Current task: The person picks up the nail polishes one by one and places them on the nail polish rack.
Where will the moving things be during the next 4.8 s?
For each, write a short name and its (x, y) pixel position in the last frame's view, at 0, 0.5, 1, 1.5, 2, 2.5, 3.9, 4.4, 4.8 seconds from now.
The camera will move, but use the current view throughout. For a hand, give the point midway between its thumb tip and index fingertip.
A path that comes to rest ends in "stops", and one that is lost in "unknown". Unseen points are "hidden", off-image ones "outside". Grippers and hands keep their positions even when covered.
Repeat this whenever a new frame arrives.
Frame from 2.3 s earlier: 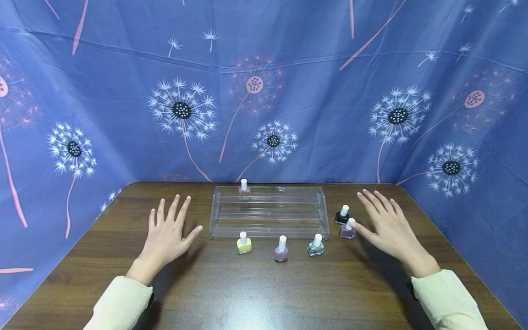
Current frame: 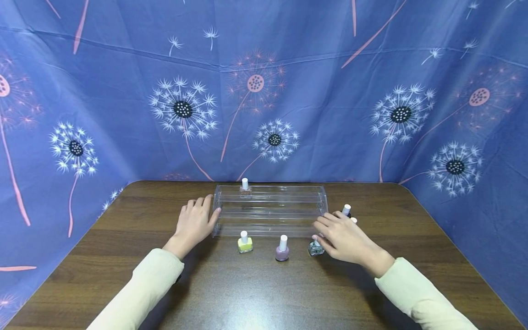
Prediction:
teal glitter nail polish bottle: (317, 247) (317, 247) (316, 246) (316, 245) (314, 240) (314, 230) (305, 199) (303, 189) (298, 186)
right hand: (320, 237) (320, 242) (321, 242) (321, 241) (323, 236) (322, 226) (312, 194) (310, 183) (305, 180)

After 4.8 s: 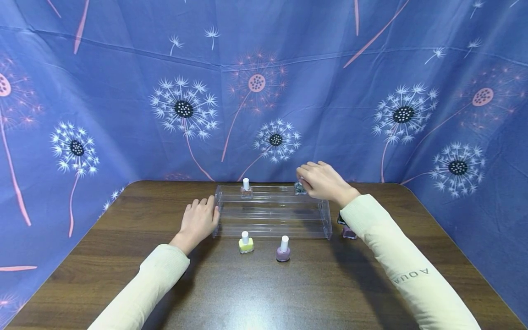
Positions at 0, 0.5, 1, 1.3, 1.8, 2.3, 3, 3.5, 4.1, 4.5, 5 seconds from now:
right hand: (307, 181) (303, 183) (302, 186) (302, 186) (301, 185) (301, 180) (300, 184) (296, 198) (293, 216) (290, 226) (287, 235)

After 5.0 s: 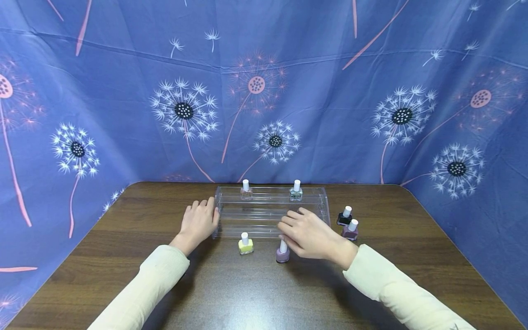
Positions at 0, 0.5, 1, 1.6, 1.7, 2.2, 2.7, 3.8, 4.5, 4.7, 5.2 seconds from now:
lavender nail polish bottle: (283, 251) (283, 251) (283, 252) (283, 252) (283, 251) (282, 245) (278, 237) (261, 214) (252, 202) (249, 203) (247, 204)
right hand: (286, 236) (286, 245) (287, 247) (287, 247) (287, 247) (287, 241) (283, 231) (268, 207) (256, 197) (252, 197) (251, 199)

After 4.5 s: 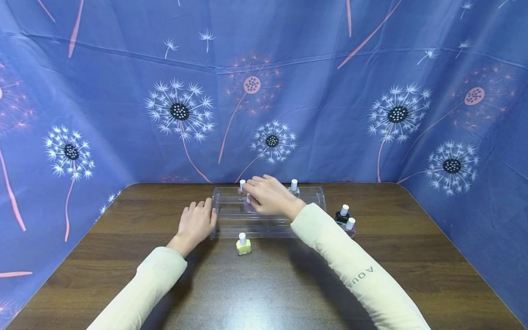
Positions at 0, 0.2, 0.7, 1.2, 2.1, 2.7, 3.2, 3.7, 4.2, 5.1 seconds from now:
right hand: (253, 197) (249, 197) (248, 199) (247, 199) (246, 196) (249, 194) (250, 206) (249, 225) (246, 237) (247, 242)

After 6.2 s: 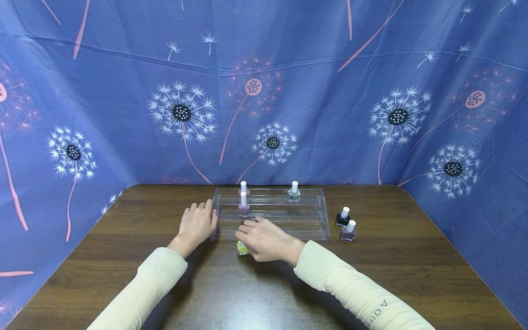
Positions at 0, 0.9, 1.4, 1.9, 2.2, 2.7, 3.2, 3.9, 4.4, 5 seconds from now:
yellow nail polish bottle: (243, 245) (249, 235) (259, 227) (271, 219) (277, 213) (288, 205) (294, 204) (294, 208) stops
right hand: (248, 244) (255, 232) (265, 223) (277, 215) (285, 208) (295, 200) (300, 198) (301, 203) stops

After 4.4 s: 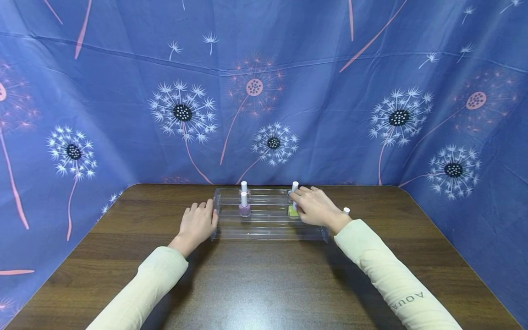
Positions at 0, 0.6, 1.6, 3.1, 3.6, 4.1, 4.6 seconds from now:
right hand: (301, 204) (300, 204) (311, 199) (347, 212) stops

